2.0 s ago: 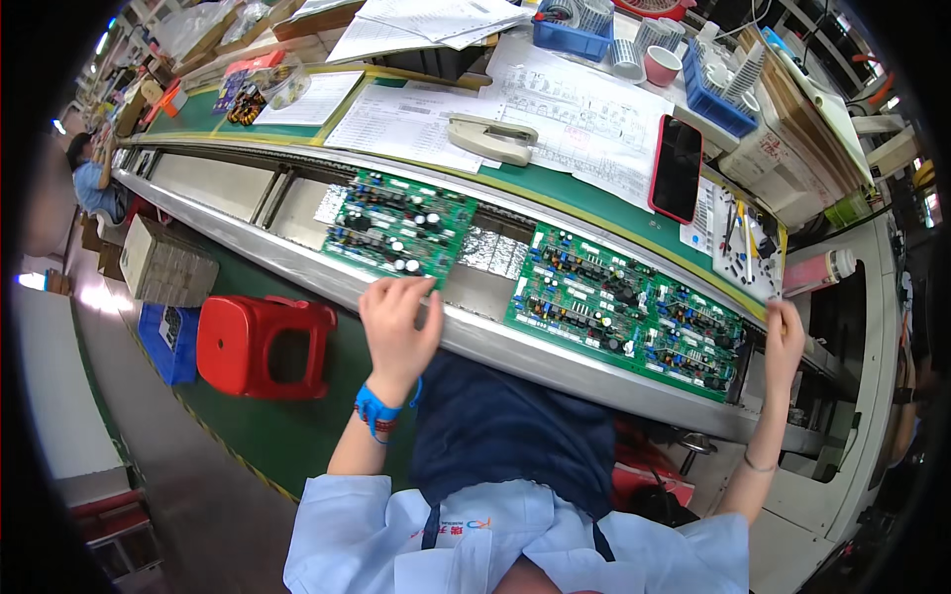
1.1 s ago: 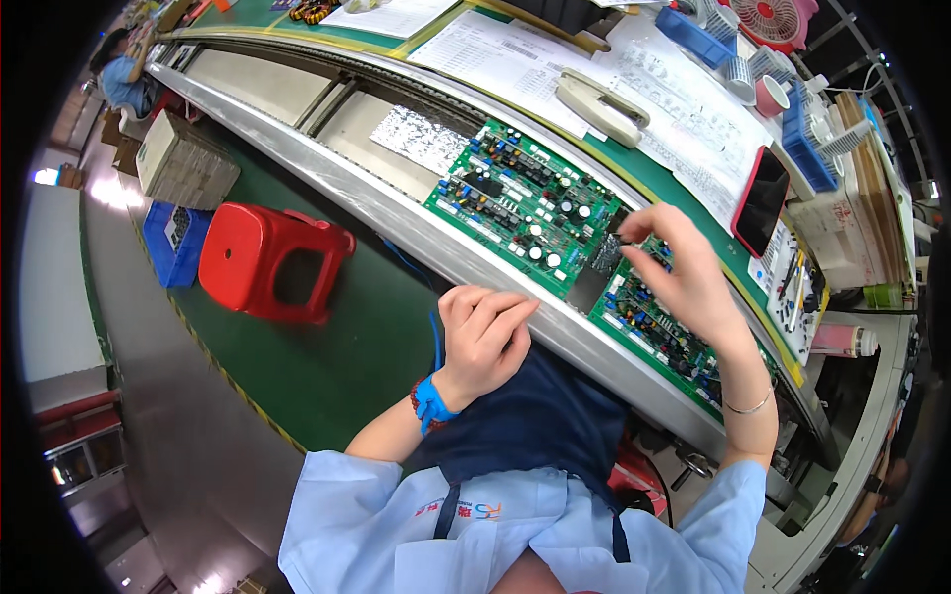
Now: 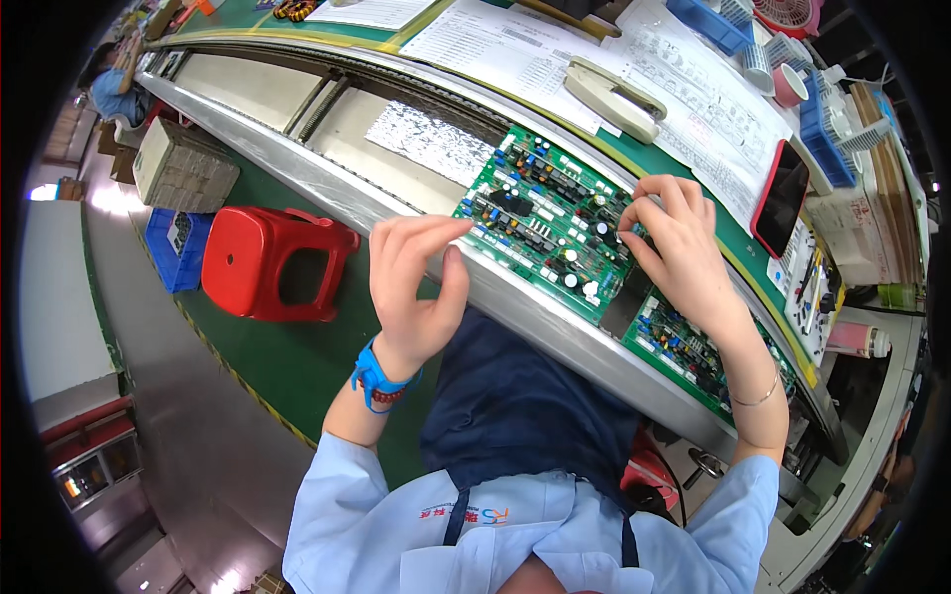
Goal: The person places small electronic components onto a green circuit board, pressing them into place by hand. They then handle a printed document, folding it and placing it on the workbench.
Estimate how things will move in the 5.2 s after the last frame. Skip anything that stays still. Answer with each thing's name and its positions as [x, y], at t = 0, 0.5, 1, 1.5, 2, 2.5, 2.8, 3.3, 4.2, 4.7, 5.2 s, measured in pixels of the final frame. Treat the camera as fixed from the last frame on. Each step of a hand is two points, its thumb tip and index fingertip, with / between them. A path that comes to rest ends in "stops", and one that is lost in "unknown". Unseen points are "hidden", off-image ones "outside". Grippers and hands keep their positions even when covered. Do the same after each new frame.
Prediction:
black rectangular component: hidden [534, 214] [538, 219] [736, 262] [804, 436] [775, 433] [774, 432] [773, 433] hidden hidden hidden
black rectangular component: hidden [510, 208] [522, 217] [620, 276] [725, 352] [773, 401] [772, 411] [766, 420] [765, 448] [794, 406] [790, 397]
left hand: [451, 249]/[463, 225] [500, 199]/[495, 186] [515, 207]/[509, 201] [524, 175]/[521, 160] [725, 348]/[731, 338] [766, 410]/[787, 385] [764, 420]/[788, 389] [757, 424]/[776, 414] [749, 453]/[776, 436] [744, 416]/[777, 406] [734, 398]/[768, 391]
right hand: [634, 239]/[635, 223] [555, 221]/[560, 205] [556, 228]/[562, 212] [745, 283]/[749, 246] [804, 443]/[808, 436] [774, 436]/[780, 435] [773, 437]/[778, 437] [771, 437]/[778, 435] [763, 458]/[770, 445] [794, 414]/[800, 411] [790, 404]/[796, 401]

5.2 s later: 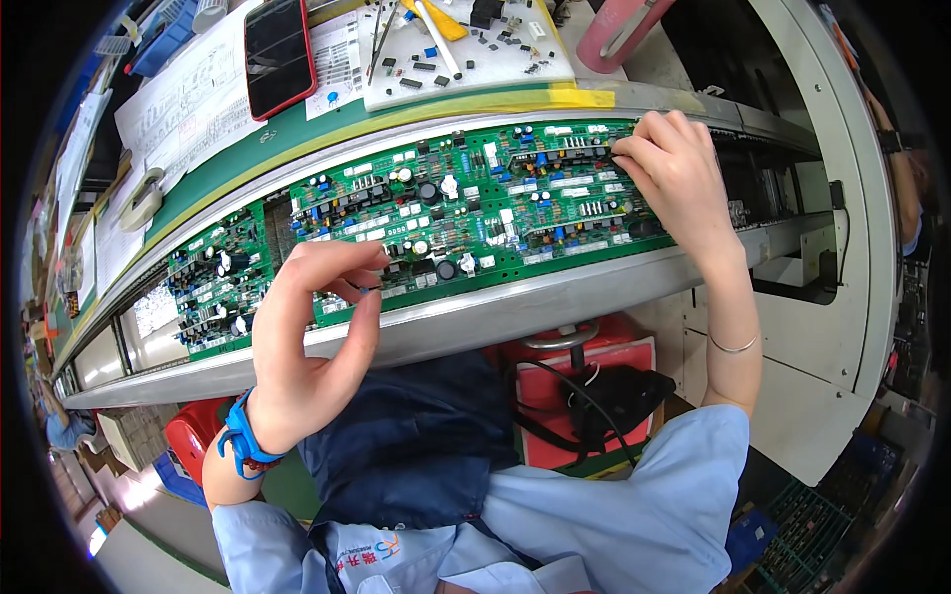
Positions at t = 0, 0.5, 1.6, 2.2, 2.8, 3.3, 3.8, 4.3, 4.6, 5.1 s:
green circuit board: [220, 279] [220, 279] [220, 279] [220, 279] [220, 279] [220, 279] [220, 279] [162, 307] [144, 316] [148, 304]
green circuit board: [389, 220] [389, 220] [389, 220] [389, 220] [389, 220] [389, 220] [389, 220] [269, 270] [239, 280] [247, 270]
green circuit board: [576, 193] [576, 193] [647, 182] [687, 196] [696, 199] [697, 197] [638, 203] [462, 222] [399, 233] [397, 217]
small dark component with metal pins: hidden hidden hidden hidden hidden hidden hidden [391, 318] [412, 268] [426, 259]
left hand: [364, 298]/[372, 247] [309, 292]/[305, 249] [181, 332]/[176, 318] [218, 329]/[216, 319] [226, 326]/[242, 301] [238, 326]/[252, 304] [175, 354]/[157, 340] [382, 341]/[378, 300] [404, 289]/[394, 245] [424, 277]/[402, 231]
right hand: [625, 163]/[628, 152] [626, 161]/[626, 150] [720, 196]/[715, 196] [744, 208]/[742, 210] [749, 210]/[742, 202] [749, 207]/[741, 202] [723, 207]/[713, 203] [596, 217]/[580, 211] [529, 229]/[511, 221] [442, 251]/[440, 236]

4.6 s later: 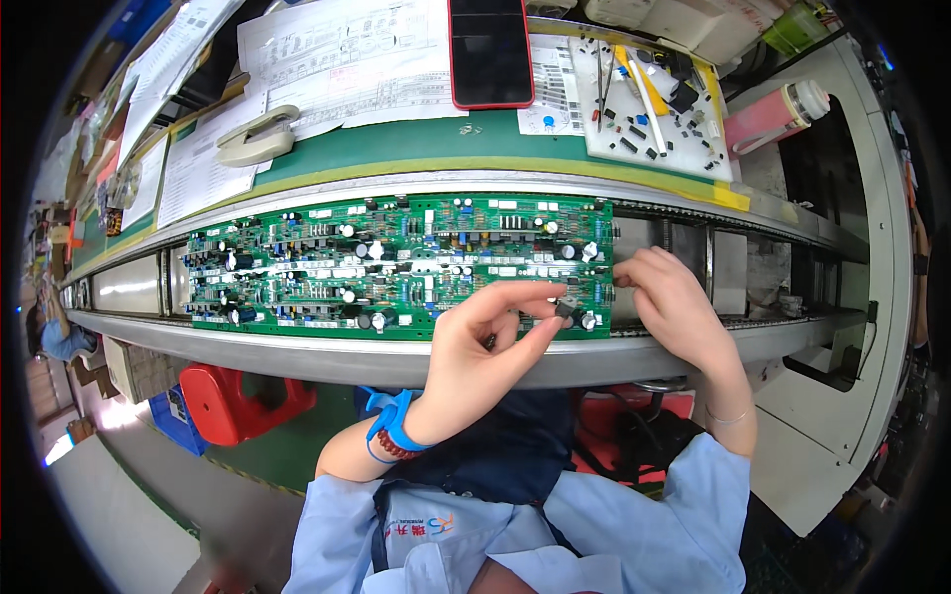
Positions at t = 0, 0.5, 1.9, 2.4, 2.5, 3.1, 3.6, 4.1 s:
green circuit board: [232, 275] [279, 287] stops
green circuit board: [360, 267] [428, 282] stops
green circuit board: [530, 264] [583, 272] [583, 272] [583, 272] [583, 272] [583, 272] [583, 272] [628, 274]
small dark component with metal pins: [565, 310] [580, 307] [564, 317] [645, 255] [642, 260] hidden hidden hidden
left hand: [552, 326]/[555, 286] [571, 319]/[562, 276] [533, 311]/[554, 247] [541, 351]/[556, 291] [530, 360]/[547, 300] [526, 378]/[536, 316] [525, 382]/[534, 325] [478, 386]/[480, 336]
right hand: [640, 291]/[626, 280] [600, 306]/[599, 291] [588, 336]/[584, 314] [667, 269]/[658, 254] [663, 270]/[656, 257] [660, 280]/[659, 268] [659, 275]/[660, 269] [694, 286]/[693, 278]

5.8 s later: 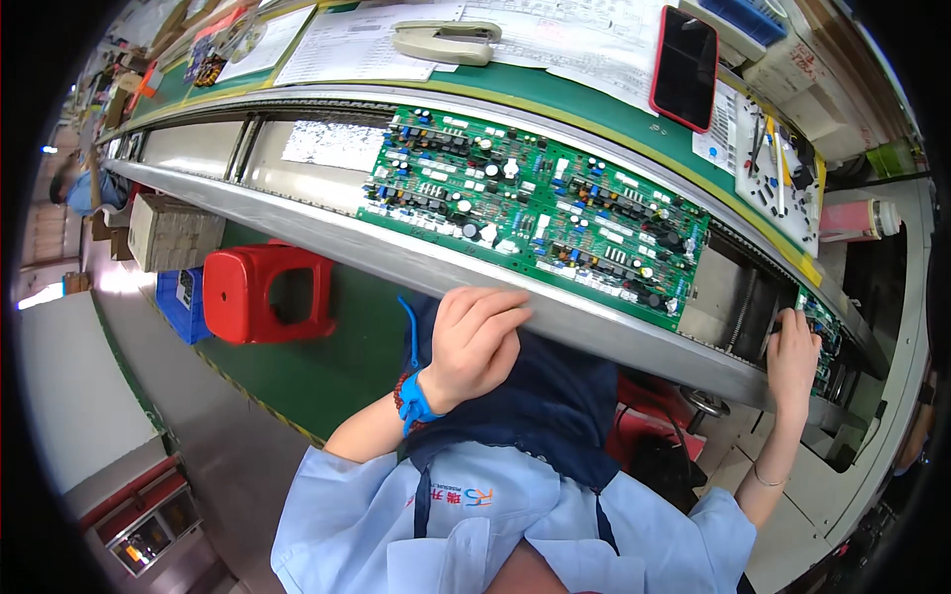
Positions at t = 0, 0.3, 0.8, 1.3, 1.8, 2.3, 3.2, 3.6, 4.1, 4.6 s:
green circuit board: [453, 181] [453, 181] [453, 181] [479, 189] [602, 229] [621, 234] [705, 264] stops
green circuit board: [617, 241] [617, 241] [617, 241] [643, 252] [732, 290] [741, 287] [769, 303] stops
green circuit board: [819, 339] [826, 347] [841, 358] [855, 368] hidden hidden hidden hidden hidden hidden
small white connector: hidden hidden hidden hidden hidden hidden [556, 214] [571, 237] [617, 257] [660, 278]
left hand: [500, 322]/[524, 312] [465, 315]/[484, 308] [364, 230]/[354, 198] [383, 229]/[381, 196] [502, 253]/[512, 228] [551, 225]/[541, 220] [559, 221]/[563, 209] [562, 239]/[570, 230] [579, 250]/[584, 238] [577, 226]/[609, 215]
right hand: [780, 335]/[782, 322] [792, 341]/[795, 327] [812, 351]/[817, 340] [832, 355]/[837, 355] [860, 330]/[865, 321] [751, 357]/[746, 338] [669, 382]/[659, 369] [666, 385]/[659, 371] stops

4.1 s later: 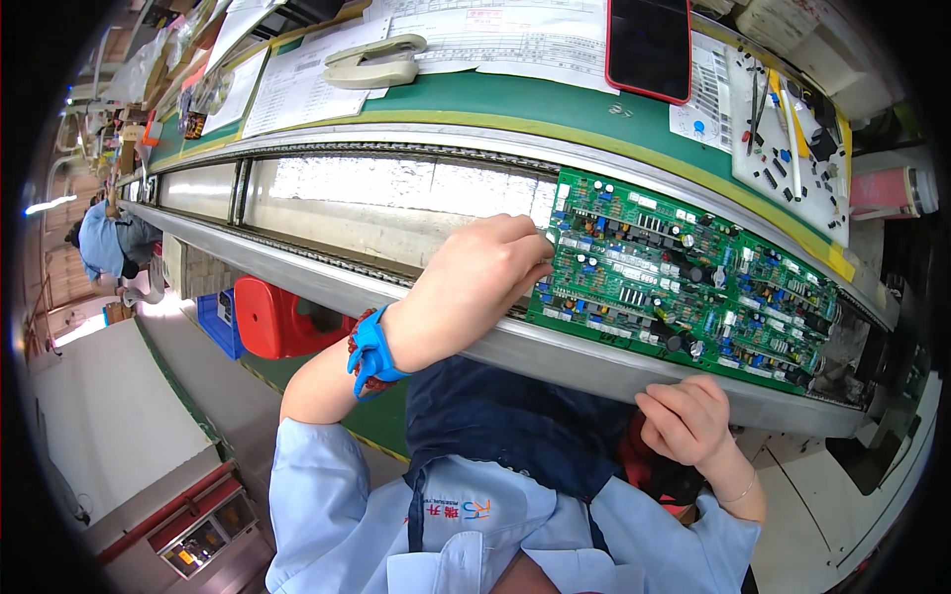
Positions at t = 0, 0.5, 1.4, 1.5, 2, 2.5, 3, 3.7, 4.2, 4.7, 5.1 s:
small white connector: [599, 274] [655, 296] stops
left hand: [542, 270]/[546, 256] [530, 247]/[561, 232] [599, 314]/[652, 268] [602, 315]/[653, 268] [626, 305]/[683, 261] [605, 305]/[674, 263] [595, 332]/[654, 299] [583, 339]/[645, 308] [587, 333]/[649, 303] [596, 328]/[655, 301] [597, 327]/[655, 296]
right hand: [653, 411]/[643, 397] [653, 409]/[641, 399] [640, 421]/[637, 405] [639, 421]/[637, 404] [715, 379]/[714, 358] [752, 338]/[757, 303] [764, 349]/[767, 320] [746, 406]/[744, 405] [755, 395]/[753, 389] [768, 392]/[767, 389] [774, 391]/[773, 388]

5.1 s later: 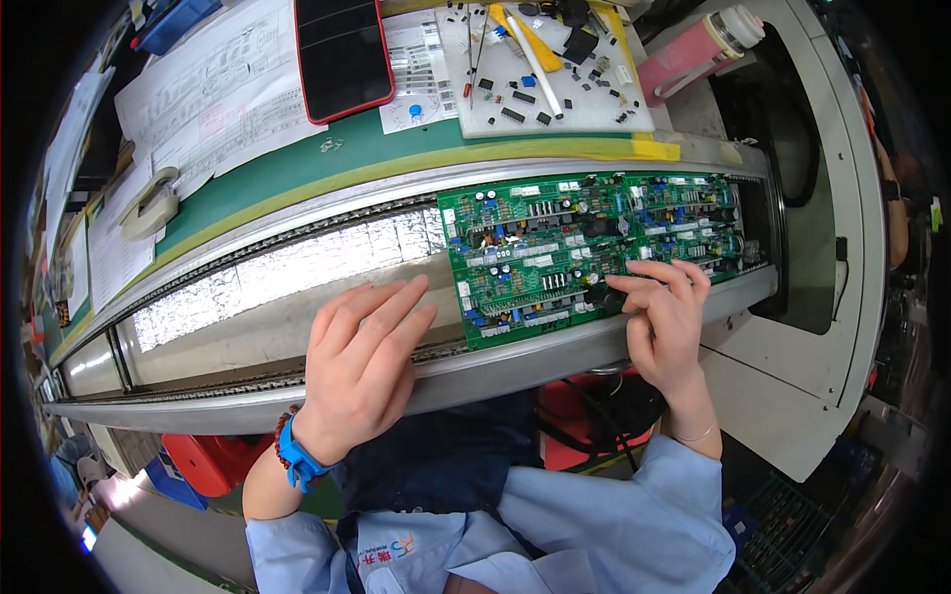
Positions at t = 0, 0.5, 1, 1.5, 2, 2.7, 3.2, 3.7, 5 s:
green circuit board: [685, 230] [685, 230] [685, 230] [685, 230] [685, 230] [685, 230] [685, 230] [685, 230] [722, 222]
left hand: [396, 354]/[423, 303] [386, 352]/[415, 302] [353, 344]/[382, 298] [183, 271]/[188, 236] [194, 258]/[197, 231] [198, 262]/[207, 236] [197, 268]/[205, 243] [178, 275]/[184, 253] [170, 272]/[175, 249]
right hand: [639, 310]/[633, 309] [648, 292]/[639, 277] [693, 269]/[687, 249] [706, 256]/[702, 226] [694, 240]/[687, 213] [684, 232]/[673, 212] [678, 286]/[681, 274] [643, 303]/[659, 292] [707, 282]/[714, 281]

